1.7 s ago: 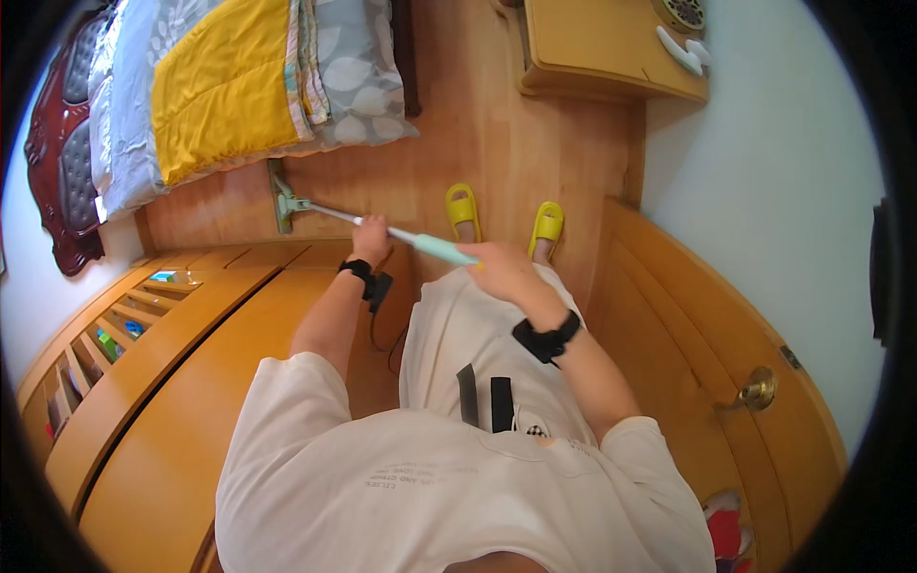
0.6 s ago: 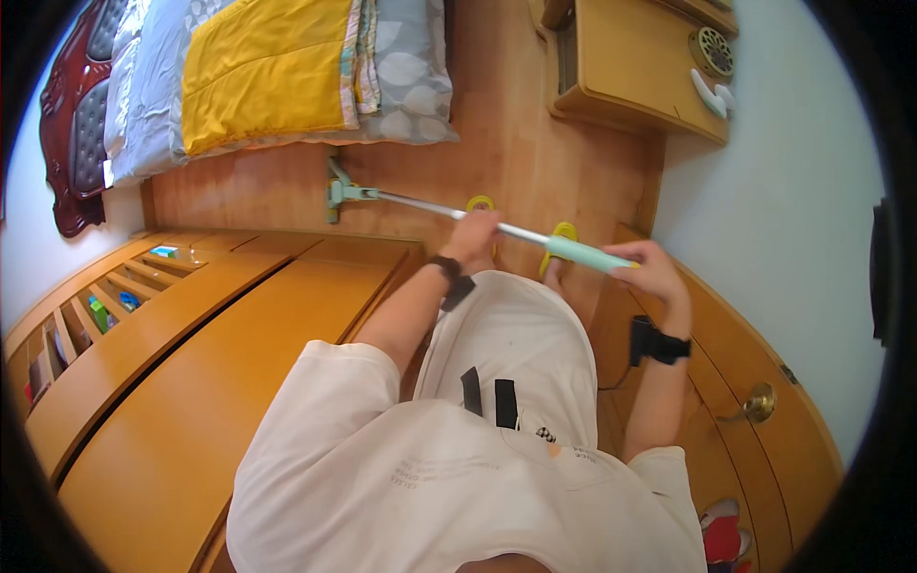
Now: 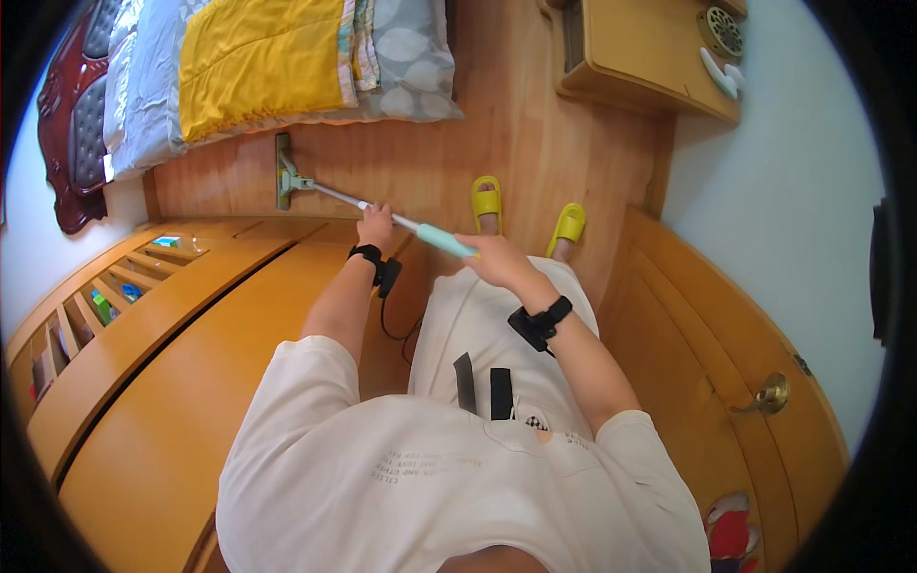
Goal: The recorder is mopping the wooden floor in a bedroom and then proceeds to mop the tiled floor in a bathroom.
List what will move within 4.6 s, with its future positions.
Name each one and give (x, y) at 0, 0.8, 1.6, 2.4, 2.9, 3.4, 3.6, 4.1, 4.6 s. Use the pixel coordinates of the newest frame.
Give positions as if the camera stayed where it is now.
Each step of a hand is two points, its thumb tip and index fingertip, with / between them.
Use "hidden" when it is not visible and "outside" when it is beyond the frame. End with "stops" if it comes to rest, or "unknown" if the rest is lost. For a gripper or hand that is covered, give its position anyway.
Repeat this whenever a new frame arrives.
mint green sponge mop: (367, 208) (525, 228) (351, 197) (557, 228) (520, 205) (377, 200) (412, 213) (553, 294) (540, 289)
left hand: (393, 225)/(389, 212) (562, 244)/(556, 233) (373, 214)/(369, 203) (590, 255)/(589, 243) (572, 231)/(567, 221) (404, 216)/(406, 210) (429, 225)/(432, 223) (564, 299)/(568, 299) (542, 285)/(545, 284)
right hand: (469, 262)/(462, 238) (680, 303)/(672, 280) (445, 241)/(434, 225) (708, 323)/(702, 295) (697, 283)/(687, 258) (489, 261)/(482, 237) (534, 287)/(524, 261) (656, 403)/(660, 381) (654, 416)/(661, 395)

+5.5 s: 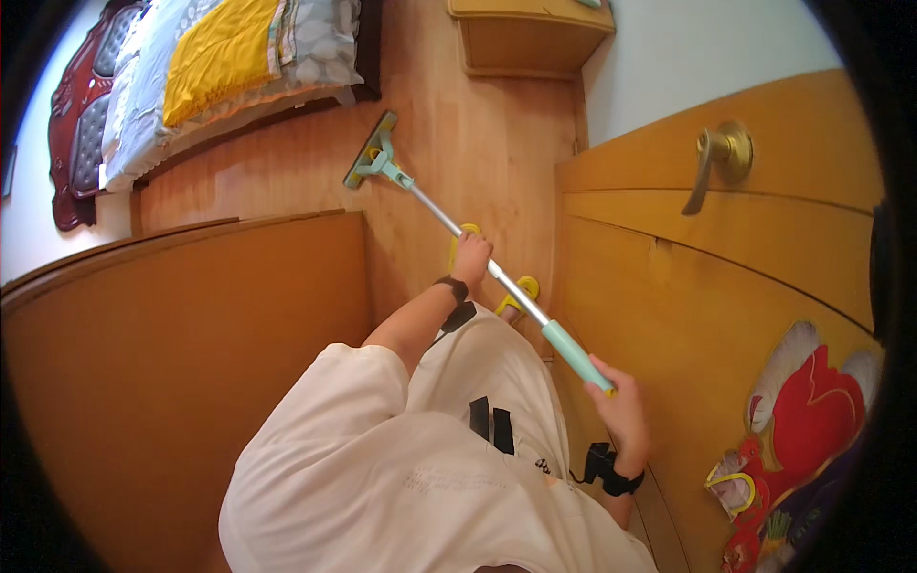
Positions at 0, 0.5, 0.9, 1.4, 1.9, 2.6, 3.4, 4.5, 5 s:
mint green sponge mop: (461, 235) (482, 268) (482, 271) (449, 291) (454, 321) (486, 355) (485, 348) (491, 339) (489, 339)
left hand: (485, 252)/(486, 255) (509, 286)/(518, 266) (518, 298)/(514, 295) (483, 313)/(482, 302) (479, 341)/(478, 322) (506, 368)/(511, 356) (511, 365)/(513, 359) (516, 360)/(518, 351) (520, 368)/(522, 362)
right hand: (590, 384)/(597, 356) (574, 373)/(575, 344) (569, 382)/(571, 352) (514, 394)/(520, 369) (511, 415)/(513, 393) (539, 438)/(542, 421) (540, 445)/(542, 429) (547, 441)/(551, 428) (547, 445)/(552, 431)

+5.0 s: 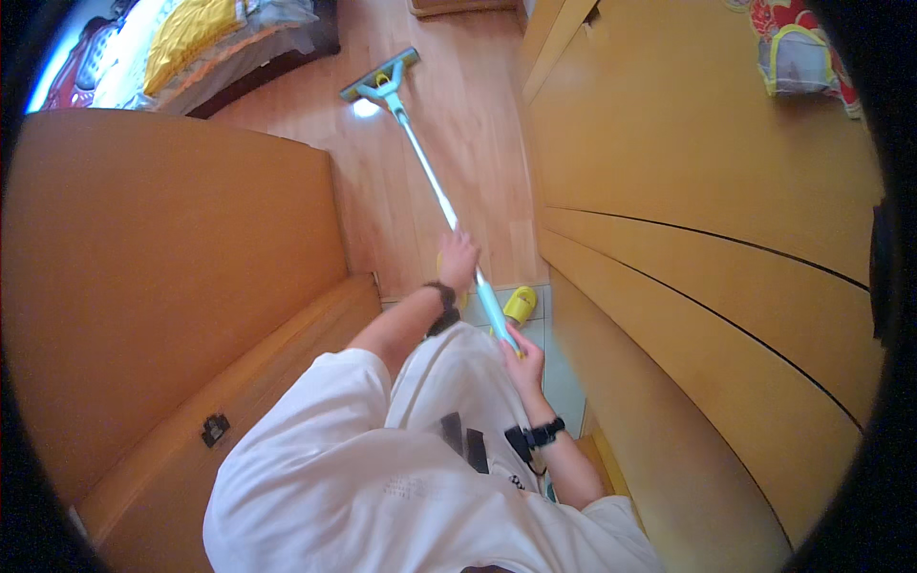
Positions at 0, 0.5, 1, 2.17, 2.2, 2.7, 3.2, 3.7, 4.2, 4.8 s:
mint green sponge mop: (446, 206) (436, 191) (437, 200) (436, 195) (435, 192) (445, 209) (430, 212) (422, 203) (418, 198) (419, 214)
left hand: (471, 257)/(474, 252) (469, 248)/(470, 242) (464, 249)/(467, 243) (471, 234)/(474, 227) (475, 236)/(477, 229) (480, 258)/(481, 252) (435, 249)/(438, 236) (446, 257)/(447, 249) (438, 247)/(442, 238) (451, 263)/(456, 253)
right hand: (503, 342)/(508, 326) (501, 330)/(507, 313) (500, 331)/(504, 317) (511, 321)/(514, 296) (513, 323)/(517, 298) (515, 352)/(525, 331) (466, 334)/(473, 314) (477, 348)/(486, 326) (471, 335)/(481, 314) (460, 283)/(459, 264)

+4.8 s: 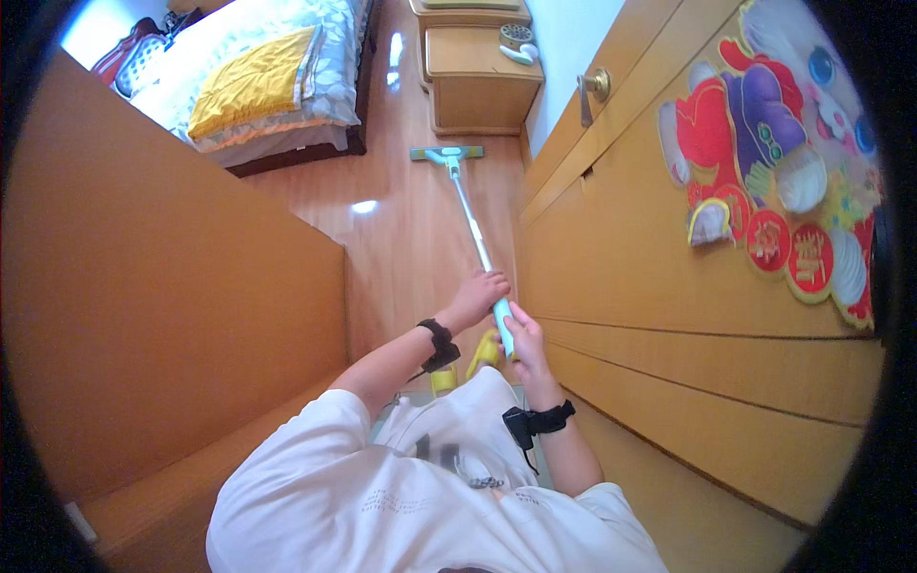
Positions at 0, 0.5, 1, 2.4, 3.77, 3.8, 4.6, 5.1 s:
mint green sponge mop: (477, 238) (454, 97) (404, 23) outside (455, 64) (454, 72) (479, 73) (505, 77)
wooden door with brass handle: (666, 251) (666, 251) (689, 211) hidden (416, 512) stops
left hand: (501, 294)/(508, 282) (475, 96)/(468, 92) (417, 15)/(414, 21) outside (458, 68)/(466, 66) (454, 76)/(461, 75) (464, 138)/(465, 135) (483, 134)/(487, 133)
right hand: (509, 305)/(509, 292) (491, 128)/(476, 127) (510, 152)/(516, 152) (559, 139)/(571, 146) (468, 31)/(511, 56) (455, 7)/(508, 30) (472, 20)/(459, 24) (528, 32)/(515, 40)

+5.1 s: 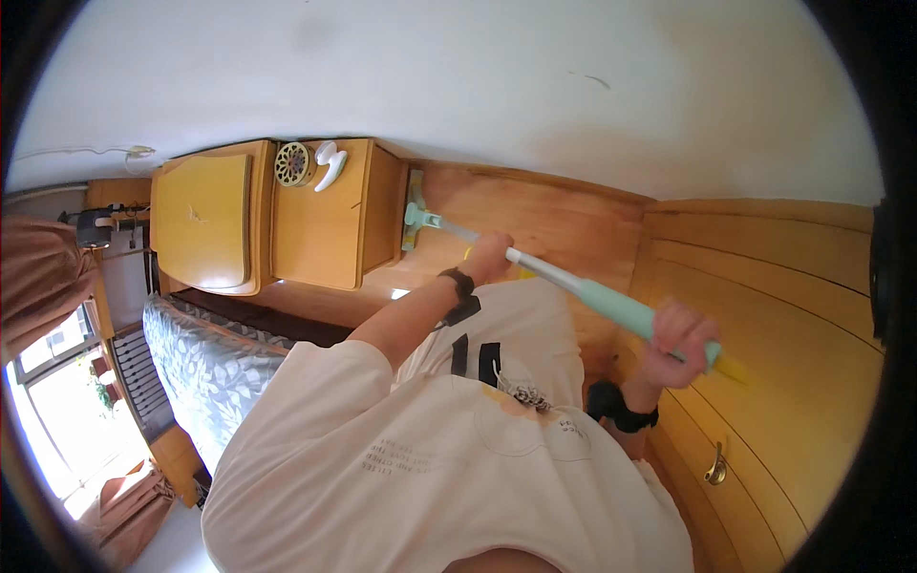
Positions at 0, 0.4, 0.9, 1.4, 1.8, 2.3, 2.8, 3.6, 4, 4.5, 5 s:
mint green sponge mop: (506, 252) (525, 238) (645, 275) (557, 258) (592, 265) (655, 299) (531, 229) (636, 297) (532, 270) (646, 292) (662, 356)
left hand: (509, 259)/(507, 254) (512, 247)/(512, 241) (624, 282)/(624, 279) (535, 267)/(533, 262) (568, 275)/(568, 273) (641, 307)/(641, 303) (509, 241)/(509, 236) (613, 303)/(614, 301) (520, 274)/(520, 271) (617, 298)/(618, 296) (629, 358)/(631, 356)
right hand: (700, 338)/(687, 344) (684, 306)/(688, 319) (801, 361)/(797, 371) (729, 334)/(731, 342) (751, 352)/(751, 359) (802, 429)/(803, 431) (686, 302)/(692, 309) (787, 416)/(784, 424) (702, 344)/(705, 349) (775, 402)/(773, 410) (730, 521)/(721, 529)

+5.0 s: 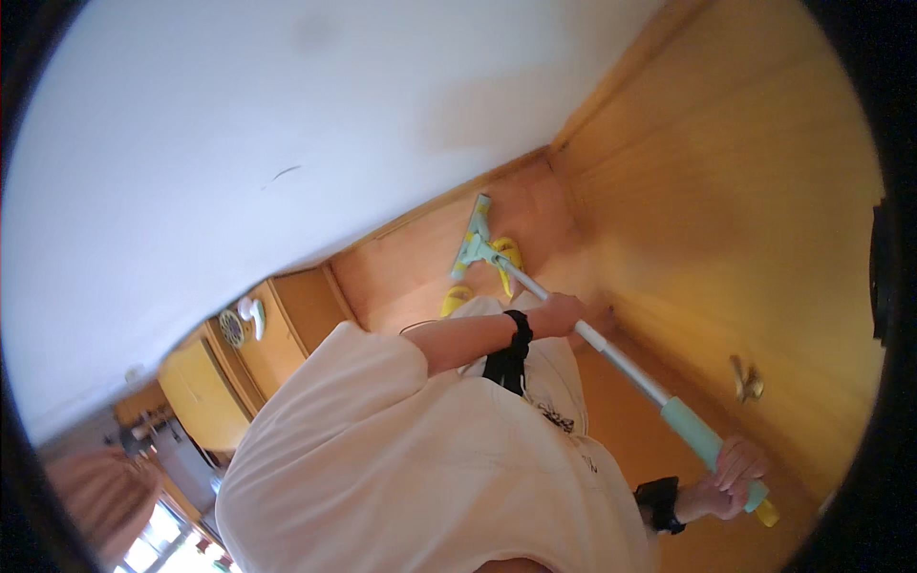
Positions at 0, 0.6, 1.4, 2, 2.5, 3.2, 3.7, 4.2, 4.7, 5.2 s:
mint green sponge mop: (573, 321) (508, 328) (478, 226) (388, 7) (505, 248) (532, 105) (555, 182) (551, 220) (532, 172) (531, 175)
left hand: (571, 325)/(572, 322) (485, 314)/(489, 310) (467, 273)/(472, 271) (394, 74)/(399, 73) (481, 276)/(495, 277) (493, 146)/(500, 144) (520, 228)/(527, 229) (514, 258)/(525, 264) (484, 224)/(493, 220) (483, 216)/(491, 220)
right hand: (741, 477)/(737, 485) (568, 482)/(567, 486) (498, 400)/(532, 429) outside (564, 571)/outside (664, 175)/(664, 220) (697, 415)/(683, 427) (657, 516)/(630, 535) (699, 372)/(683, 404) (692, 360)/(676, 395)

